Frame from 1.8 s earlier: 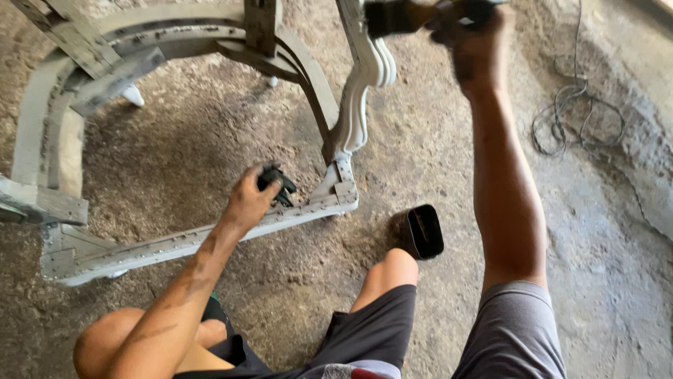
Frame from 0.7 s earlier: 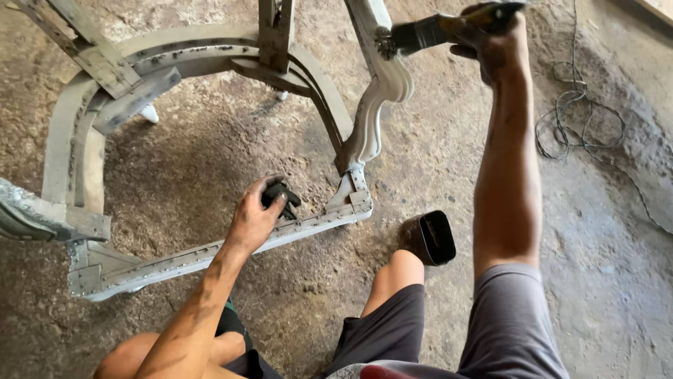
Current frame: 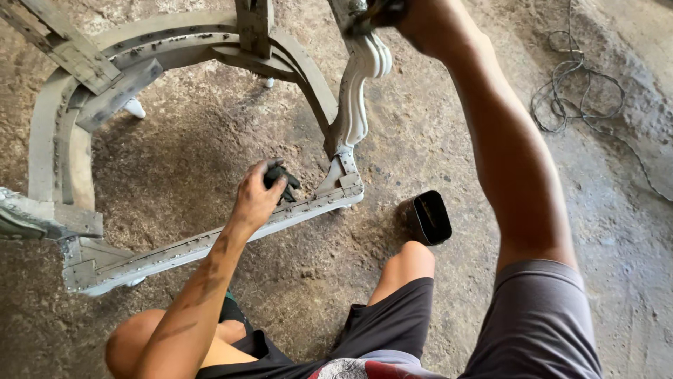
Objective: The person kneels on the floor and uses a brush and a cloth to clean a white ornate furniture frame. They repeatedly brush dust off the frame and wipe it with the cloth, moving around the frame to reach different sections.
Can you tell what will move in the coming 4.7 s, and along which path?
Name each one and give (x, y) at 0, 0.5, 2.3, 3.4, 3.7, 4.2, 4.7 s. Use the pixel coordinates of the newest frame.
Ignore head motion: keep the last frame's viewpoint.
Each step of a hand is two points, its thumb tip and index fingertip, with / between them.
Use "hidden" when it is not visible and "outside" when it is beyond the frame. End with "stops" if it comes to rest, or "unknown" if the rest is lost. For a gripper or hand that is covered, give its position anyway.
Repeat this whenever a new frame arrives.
yellow-handled paintbrush: (373, 15) hidden (388, 49) (429, 47) (414, 101) (367, 127) (366, 109)
dark cloth rag: (281, 180) (287, 175) (282, 165) (278, 177) (278, 176) (286, 179) (282, 181)
left hand: (284, 180)/(279, 164) (293, 174)/(285, 156) (287, 168)/(278, 149) (281, 176)/(274, 157) (282, 176)/(275, 158) (290, 180)/(282, 159) (285, 186)/(278, 165)
right hand: (386, 13)/(386, 13) (305, 22)/(309, 18) (395, 37)/(402, 36) (439, 26)/(427, 33) (421, 111)/(426, 109) (356, 137)/(362, 132) (356, 133)/(360, 127)

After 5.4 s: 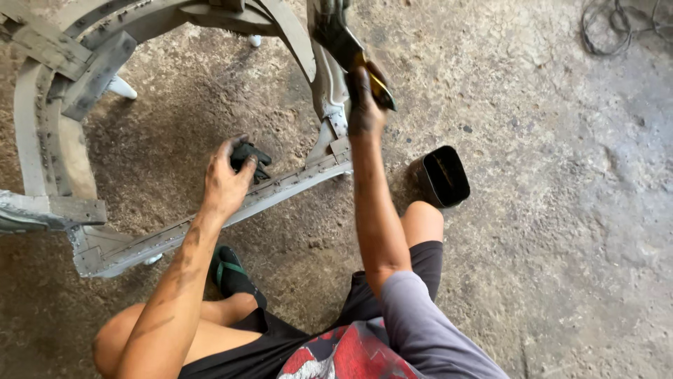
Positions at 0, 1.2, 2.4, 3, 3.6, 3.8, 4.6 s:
yellow-handled paintbrush: (355, 61) (372, 88) (337, 97) (349, 126) (339, 122) (347, 126) (299, 91)
dark cloth rag: (249, 159) (258, 157) (263, 157) (265, 158) (259, 163) (262, 164) (257, 159)
left hand: (255, 161)/(244, 138) (262, 159)/(254, 138) (268, 160)/(259, 137) (269, 158)/(259, 134) (262, 167)/(253, 144) (267, 169)/(257, 144) (260, 164)/(249, 139)
right hand: (367, 76)/(370, 65) (368, 97)/(376, 88) (337, 122)/(339, 114) (347, 123)/(353, 123) (344, 138)/(345, 130) (341, 139)/(342, 131) (295, 103)/(295, 88)

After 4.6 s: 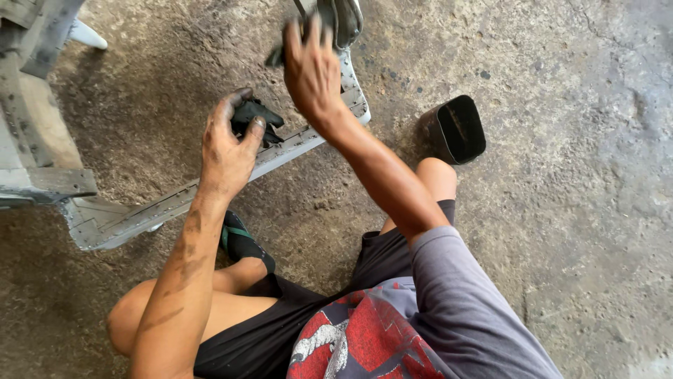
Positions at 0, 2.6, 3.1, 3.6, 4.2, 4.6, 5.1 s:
yellow-handled paintbrush: (300, 32) hidden hidden (245, 20) (360, 77) (376, 76) (373, 59)
dark cloth rag: (258, 120) (249, 104) (248, 101) (251, 108) (255, 137) (262, 137) (265, 107)
left hand: (261, 126)/(247, 95) (257, 108)/(241, 76) (255, 104)/(239, 74) (255, 114)/(241, 85) (259, 142)/(248, 113) (266, 142)/(253, 112) (265, 113)/(257, 83)

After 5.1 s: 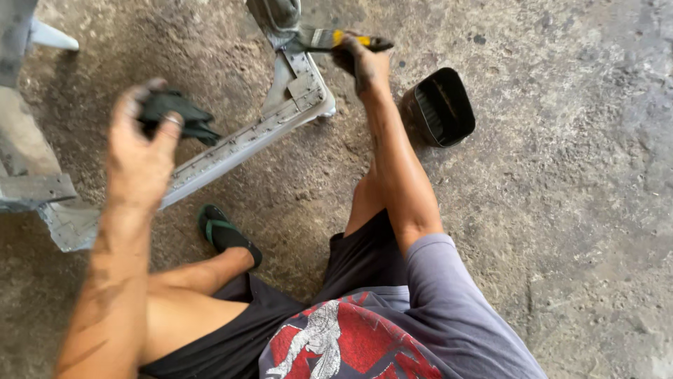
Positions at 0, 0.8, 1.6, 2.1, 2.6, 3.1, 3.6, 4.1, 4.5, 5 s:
yellow-handled paintbrush: (334, 40) (347, 27) (365, 34) outside outside (336, 18) (339, 11) (336, 28) (336, 23) (338, 41)
dark cloth rag: (177, 114) outside (217, 100) (214, 97) (213, 85) (214, 82) (213, 99) (212, 82) (215, 70) (234, 70)
left hand: (177, 121)/(163, 88) outside (208, 90)/(209, 90) (205, 83)/(206, 85) (203, 69)/(202, 76) (205, 64)/(207, 74) (201, 84)/(205, 96) (194, 66)/(200, 77) (202, 55)/(205, 68) (222, 55)/(221, 60)
right hand: (353, 40)/(352, 33) (362, 24)/(367, 21) (368, 25)/(364, 37) outside outside (348, 6)/(343, 18) outside/(336, 13) (346, 19)/(345, 31) (342, 26)/(344, 30) (343, 30)/(342, 39)

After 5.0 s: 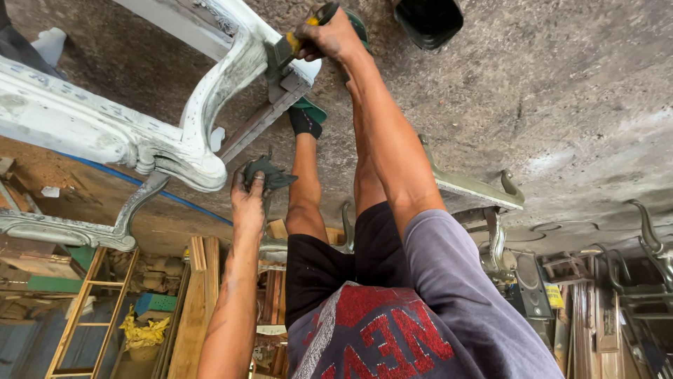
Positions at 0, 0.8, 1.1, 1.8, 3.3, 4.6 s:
yellow-handled paintbrush: (301, 36) (289, 23) (283, 13) (265, 77) (330, 215) (389, 274)
dark cloth rag: (268, 174) (270, 170) (266, 174) (257, 185) (270, 195) (390, 251)
black plastic container: (428, 21) (428, 21) (428, 21) (428, 21) (428, 21) (414, 118)
left hand: (260, 174)/(256, 164) (264, 172)/(259, 161) (260, 173)/(256, 162) (252, 185)/(245, 172) (261, 206)/(263, 190) (395, 255)/(380, 241)
right hand: (300, 21)/(303, 27) (291, 8)/(300, 10) (285, 8)/outside (263, 76)/(272, 78) (343, 232)/(348, 218) (436, 317)/(411, 267)

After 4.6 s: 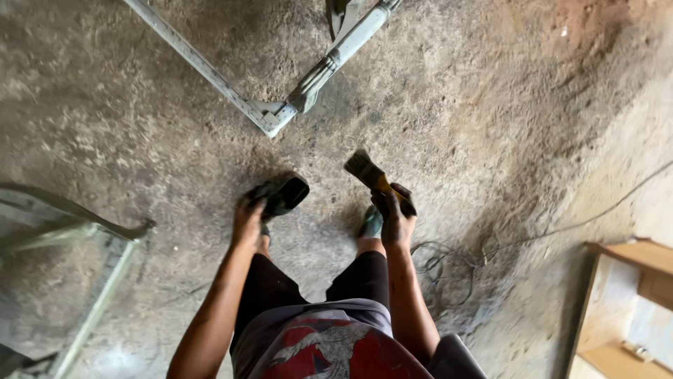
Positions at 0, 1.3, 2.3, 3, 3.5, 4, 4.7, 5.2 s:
yellow-handled paintbrush: (380, 181) (328, 112) (342, 103) (348, 93) (349, 86) (341, 99) (331, 95) (327, 106)
dark cloth rag: (261, 196) (304, 171) stops
black plastic container: (285, 195) (302, 188) stops
left hand: (265, 199)/(265, 188) (301, 170)/(295, 165) stops
right hand: (393, 192)/(393, 184) (346, 113)/(346, 107) (345, 110)/(348, 107) (352, 100)/(354, 99) (356, 93)/(357, 89) (345, 110)/(346, 105) (340, 107)/(340, 100) (332, 110)/(332, 105)

